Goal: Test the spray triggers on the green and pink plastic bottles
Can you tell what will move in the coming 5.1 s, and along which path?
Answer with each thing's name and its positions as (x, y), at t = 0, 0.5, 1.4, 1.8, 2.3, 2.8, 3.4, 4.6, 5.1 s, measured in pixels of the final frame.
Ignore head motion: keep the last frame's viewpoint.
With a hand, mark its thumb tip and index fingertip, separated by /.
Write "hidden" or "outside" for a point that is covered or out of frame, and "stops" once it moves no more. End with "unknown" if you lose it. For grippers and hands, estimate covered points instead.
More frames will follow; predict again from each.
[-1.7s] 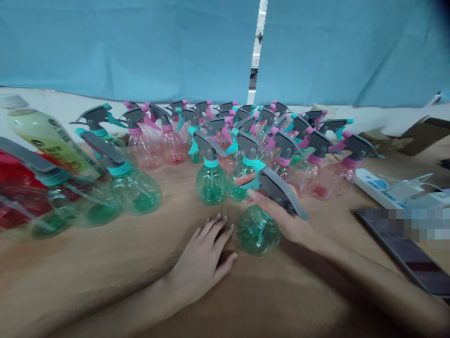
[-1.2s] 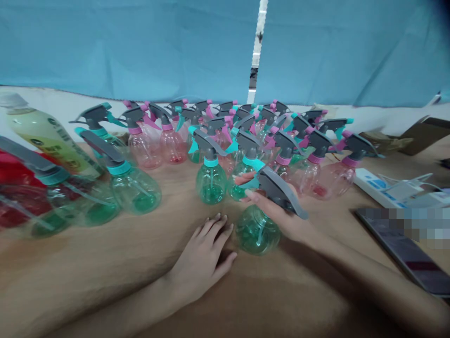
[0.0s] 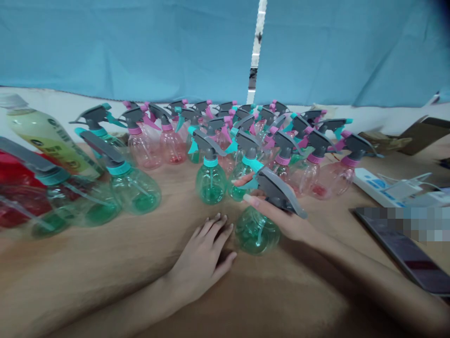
right hand: (246, 201)/(241, 188) (247, 199)/(242, 186) (250, 194)/(249, 199) (248, 198)/(242, 187) (248, 200)/(240, 182) (249, 201)/(240, 182) (247, 203)/(240, 182) (251, 196)/(252, 201) (251, 199)/(243, 188)

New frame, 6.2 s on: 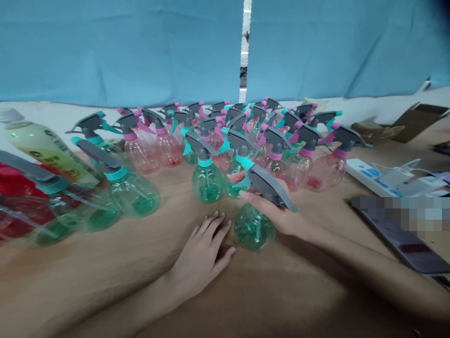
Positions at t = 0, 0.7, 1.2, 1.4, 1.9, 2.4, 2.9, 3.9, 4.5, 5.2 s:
right hand: (242, 196)/(234, 181) (243, 197)/(232, 182) (243, 196)/(233, 184) (242, 195)/(238, 190) (242, 194)/(251, 196) (242, 196)/(237, 188) (242, 197)/(236, 187) (242, 198)/(234, 182) (242, 197)/(236, 186) (242, 191)/(249, 197)

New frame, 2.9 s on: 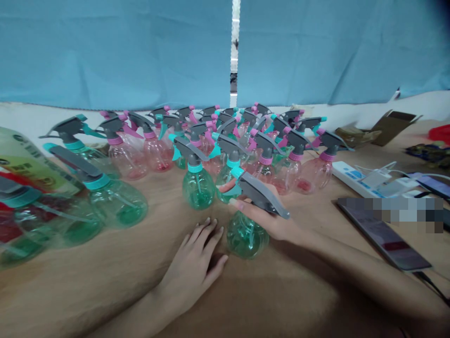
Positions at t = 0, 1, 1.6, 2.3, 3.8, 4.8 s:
green spray bottle with grey and teal trigger: (250, 221) (250, 220) (250, 221) (251, 220) (144, 231) (160, 193)
left hand: (224, 255)/(224, 233) (224, 255)/(223, 233) (223, 256)/(223, 232) (224, 256)/(224, 232) (155, 257)/(130, 219) (149, 265)/(147, 238)
right hand: (233, 204)/(227, 194) (234, 206)/(225, 189) (233, 205)/(227, 193) (233, 198)/(241, 205) (117, 263)/(140, 217) (146, 198)/(166, 177)

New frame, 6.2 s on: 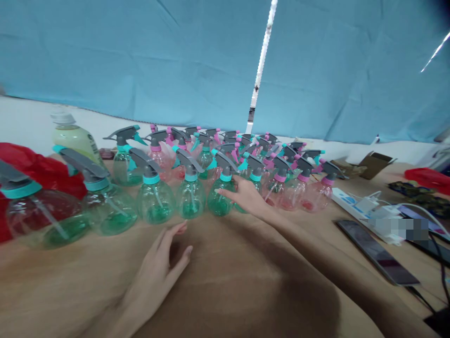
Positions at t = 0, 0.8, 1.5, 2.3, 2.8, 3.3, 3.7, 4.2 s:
green spray bottle with grey and teal trigger: (223, 188) (264, 235) (299, 234) (291, 220) (281, 209) stops
left hand: (188, 245)/(188, 228) (265, 260)/(250, 219) (293, 264)/(288, 218) (252, 253)/(251, 220) (256, 255)/(250, 227) (255, 252)/(247, 227) (252, 249)/(247, 226) (252, 248)/(247, 225)
right hand: (217, 189)/(225, 185) (272, 244)/(276, 241) (298, 216)/(284, 199) (280, 202)/(270, 197) (271, 193)/(265, 191) (271, 190)/(270, 199) (271, 191)/(265, 193) (269, 195)/(261, 188)

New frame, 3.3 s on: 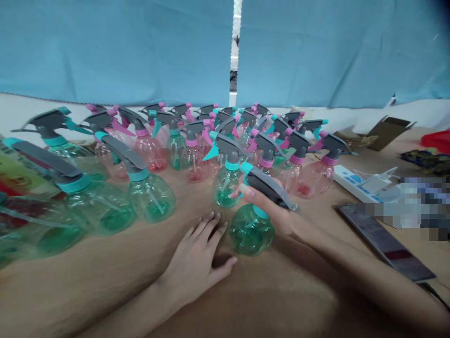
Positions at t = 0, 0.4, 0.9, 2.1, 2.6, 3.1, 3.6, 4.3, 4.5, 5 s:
right hand: (241, 191)/(243, 201) (240, 193)/(235, 194) (240, 197)/(230, 188) (240, 202)/(230, 180) (240, 200)/(229, 185) (239, 200)/(233, 191) (244, 192)/(242, 202) (248, 205)/(234, 187) stops

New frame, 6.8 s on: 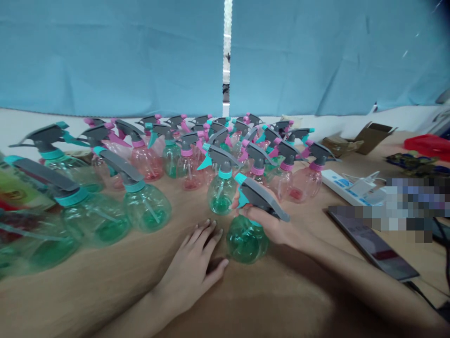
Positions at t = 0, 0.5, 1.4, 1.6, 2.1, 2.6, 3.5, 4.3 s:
right hand: (241, 210)/(236, 206) (242, 212)/(228, 196) (236, 210)/(227, 195) (232, 218)/(227, 193) (236, 218)/(232, 214) (239, 218)/(233, 213) (239, 217)/(240, 210) (228, 226)/(232, 196)

